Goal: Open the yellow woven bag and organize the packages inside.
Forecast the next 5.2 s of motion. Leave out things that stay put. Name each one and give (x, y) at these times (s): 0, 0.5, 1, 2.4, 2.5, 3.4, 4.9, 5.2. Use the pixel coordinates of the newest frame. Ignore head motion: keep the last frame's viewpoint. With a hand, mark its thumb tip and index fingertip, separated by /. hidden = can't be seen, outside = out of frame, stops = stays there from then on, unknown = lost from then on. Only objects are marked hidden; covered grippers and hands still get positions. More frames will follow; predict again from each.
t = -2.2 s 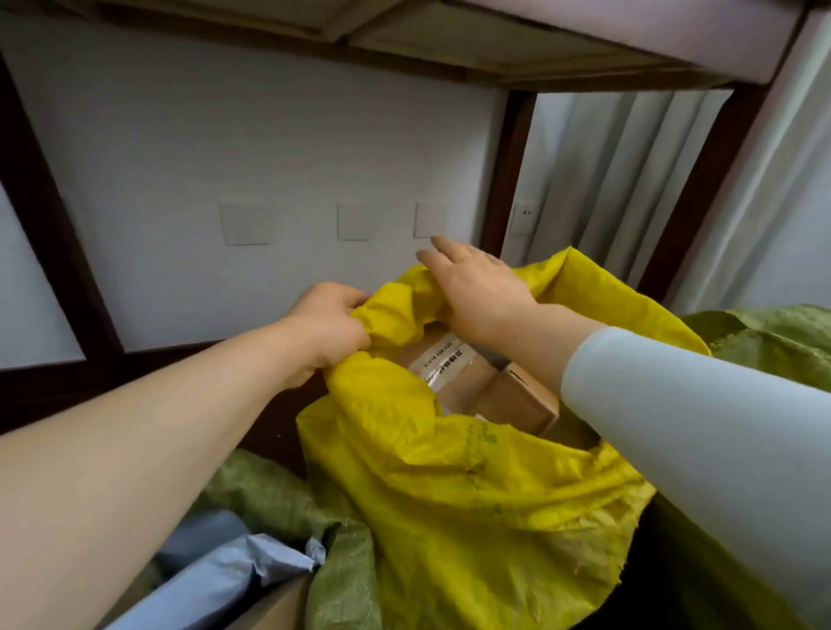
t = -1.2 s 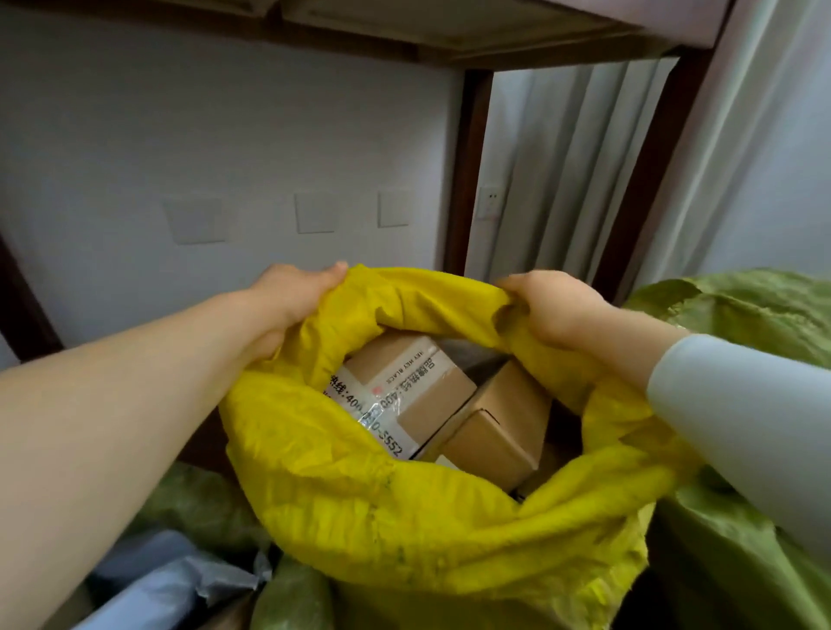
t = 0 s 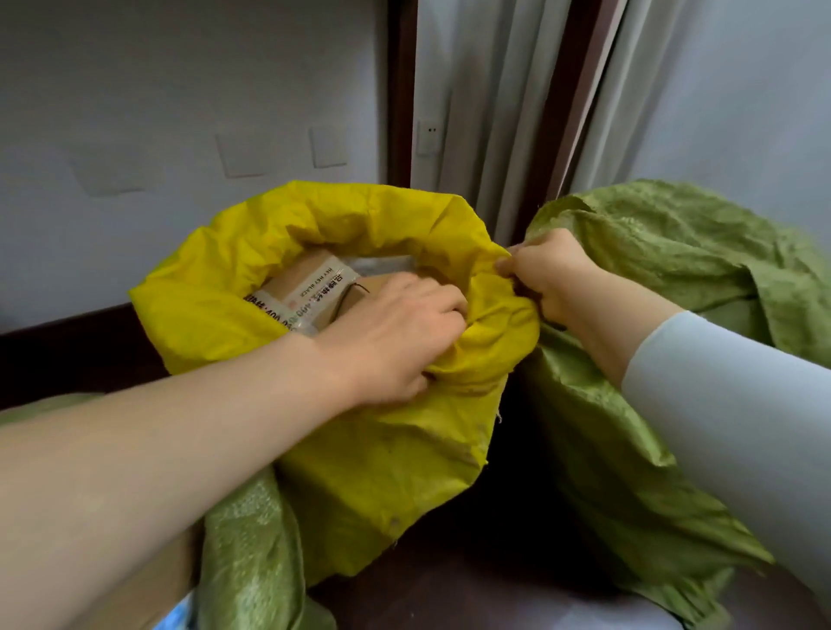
yellow woven bag: (357, 370) (326, 350) (336, 344) (336, 339) (338, 335) (307, 412) (358, 404) (360, 385)
left hand: (436, 378)/(452, 330) (371, 342)/(410, 320) (306, 394)/(322, 322) (241, 356)/(246, 355) (259, 295)/(249, 305) (413, 231)/(374, 240) unknown
right hand: (492, 257)/(503, 256) (469, 266)/(444, 268) (465, 271)/(461, 273) (419, 271)/(494, 258) (424, 293)/(506, 270) (497, 343)/(487, 312) (456, 276)/(468, 300) (448, 263)/(460, 284)

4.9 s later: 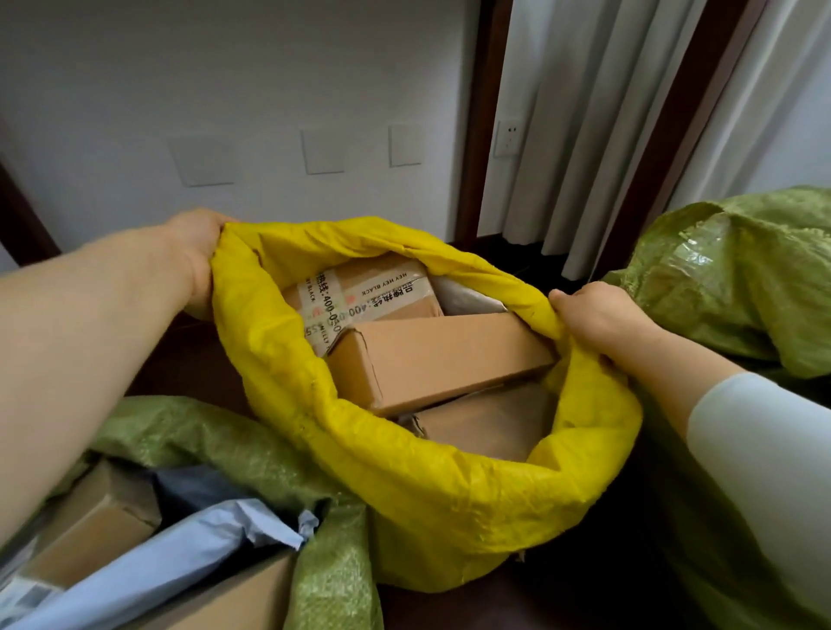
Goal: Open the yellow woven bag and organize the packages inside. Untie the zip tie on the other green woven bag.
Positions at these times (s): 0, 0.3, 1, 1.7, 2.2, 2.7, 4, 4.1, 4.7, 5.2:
yellow woven bag: (428, 416) (432, 396) (415, 385) (434, 378) stops
green woven bag: (740, 364) (740, 364) (740, 364) (740, 364) (740, 364) outside outside outside outside outside
right hand: (556, 288)/(564, 315) (548, 273)/(557, 297) (399, 424)/(394, 419) (548, 357)/(547, 298) (694, 302)/(672, 272) outside outside outside outside outside

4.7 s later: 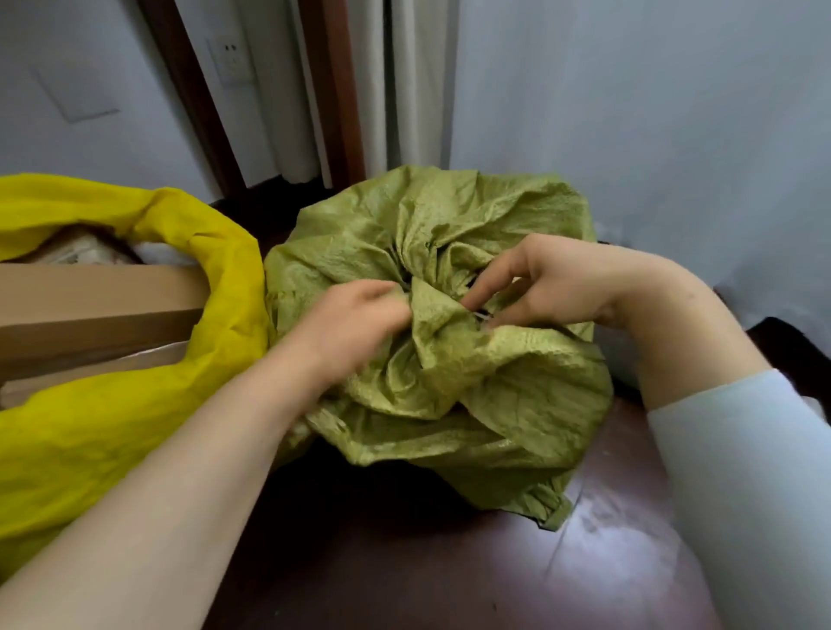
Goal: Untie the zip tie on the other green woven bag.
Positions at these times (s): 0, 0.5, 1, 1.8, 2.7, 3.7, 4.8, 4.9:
green woven bag: (448, 351) (449, 351) (458, 342) (461, 336) (456, 331) (437, 336) (410, 338) (410, 344)
white zip tie: hidden (466, 281) (466, 281) (466, 281) (453, 232) (415, 232) (391, 236) (393, 238)
left hand: (426, 316)/(423, 290) (441, 312)/(431, 281) (423, 270)/(420, 247) (355, 296)/(355, 229) (391, 278)/(402, 178) (426, 253)/(433, 199) (386, 240)/(388, 226) (388, 237)/(391, 223)
right hand: (469, 332)/(447, 307) (447, 234)/(470, 262) (453, 212)/(469, 235) (480, 205)/(454, 170) (432, 268)/(420, 263) (419, 274)/(426, 199) (386, 253)/(392, 231) (386, 254)/(392, 230)

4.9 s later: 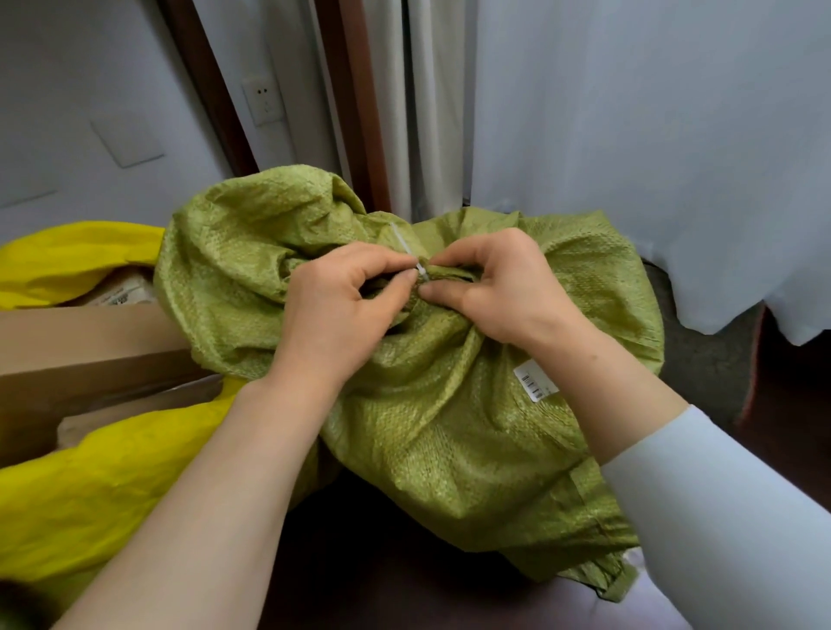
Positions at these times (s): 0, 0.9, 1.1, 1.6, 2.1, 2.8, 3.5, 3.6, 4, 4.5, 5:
green woven bag: (441, 377) (432, 374) (434, 374) (431, 376) (478, 358) (481, 388) (494, 366) (490, 370) (480, 391) stops
white zip tie: (421, 269) (413, 280) (417, 290) (411, 294) (459, 276) (485, 275) (512, 246) (512, 264) (484, 284) (519, 261) (482, 296)
left hand: (416, 269)/(418, 254) (410, 268)/(413, 253) (416, 283)/(431, 249) (406, 296)/(434, 246) (427, 242)/(430, 168) (480, 298)/(454, 255) (530, 267)/(495, 211) (545, 316)/(508, 215) (488, 320)/(481, 234) (502, 280)/(495, 271) (475, 301)/(469, 292)
right hand: (414, 284)/(419, 259) (406, 287)/(402, 263) (409, 302)/(405, 265) (408, 302)/(425, 283) (451, 260)/(471, 276) (472, 274)/(486, 292) (519, 218)/(523, 243) (510, 240)/(516, 262) (485, 256)/(504, 276) (503, 258)/(499, 287) (487, 278)/(499, 280)

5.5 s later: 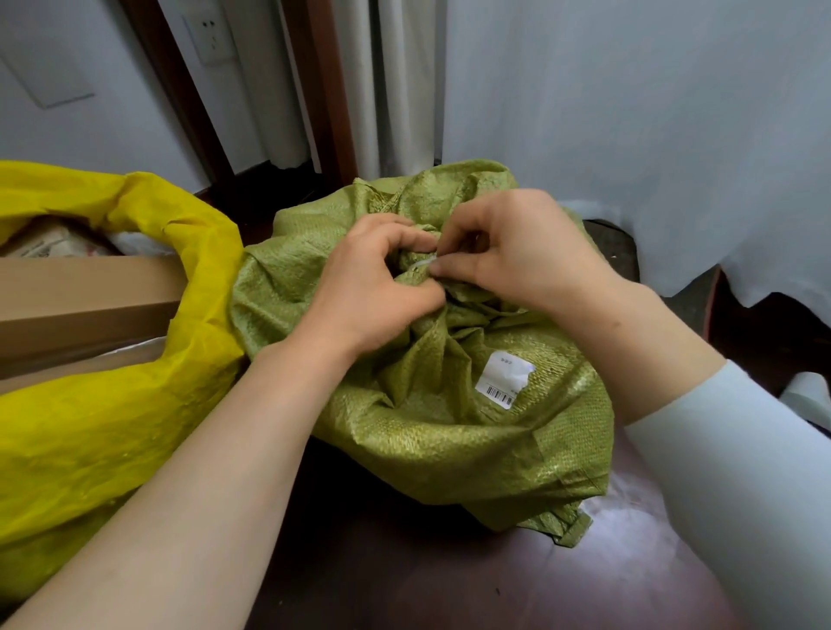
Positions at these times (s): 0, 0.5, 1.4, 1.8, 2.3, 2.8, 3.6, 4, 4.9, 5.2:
green woven bag: (441, 351) (440, 352) (445, 342) (442, 341) (440, 339) (440, 338) (444, 340) (443, 338) stops
white zip tie: (430, 262) (428, 272) (436, 277) (433, 287) (425, 284) (426, 276) (431, 276) (428, 263) (435, 256) (435, 255)
left hand: (444, 283)/(442, 244) (438, 288)/(443, 233) (434, 282)/(434, 268) (438, 296)/(427, 289) (430, 289)/(423, 286) (425, 281)/(423, 278) (427, 276)/(427, 265) (423, 267)/(426, 264) (427, 258)/(431, 254) (427, 258)/(428, 250)
right hand: (428, 260)/(433, 249) (434, 272)/(428, 263) (436, 277)/(430, 260) (435, 292)/(443, 290) (434, 288)/(431, 288) (432, 279)/(430, 277) (437, 280)/(428, 271) (431, 270)/(436, 266) (438, 260)/(433, 248) (432, 260)/(430, 240)

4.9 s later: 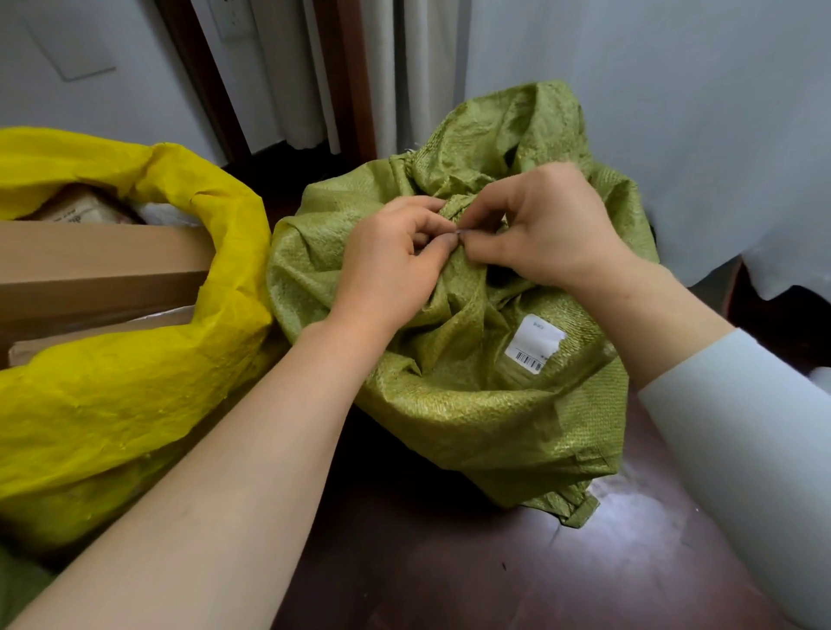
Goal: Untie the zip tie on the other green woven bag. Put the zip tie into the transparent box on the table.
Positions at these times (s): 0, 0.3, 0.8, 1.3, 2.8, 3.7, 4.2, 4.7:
green woven bag: (467, 308) (462, 308) (466, 304) (465, 307) (405, 41) stops
white zip tie: (458, 233) (459, 231) (470, 219) (473, 221) hidden hidden hidden hidden

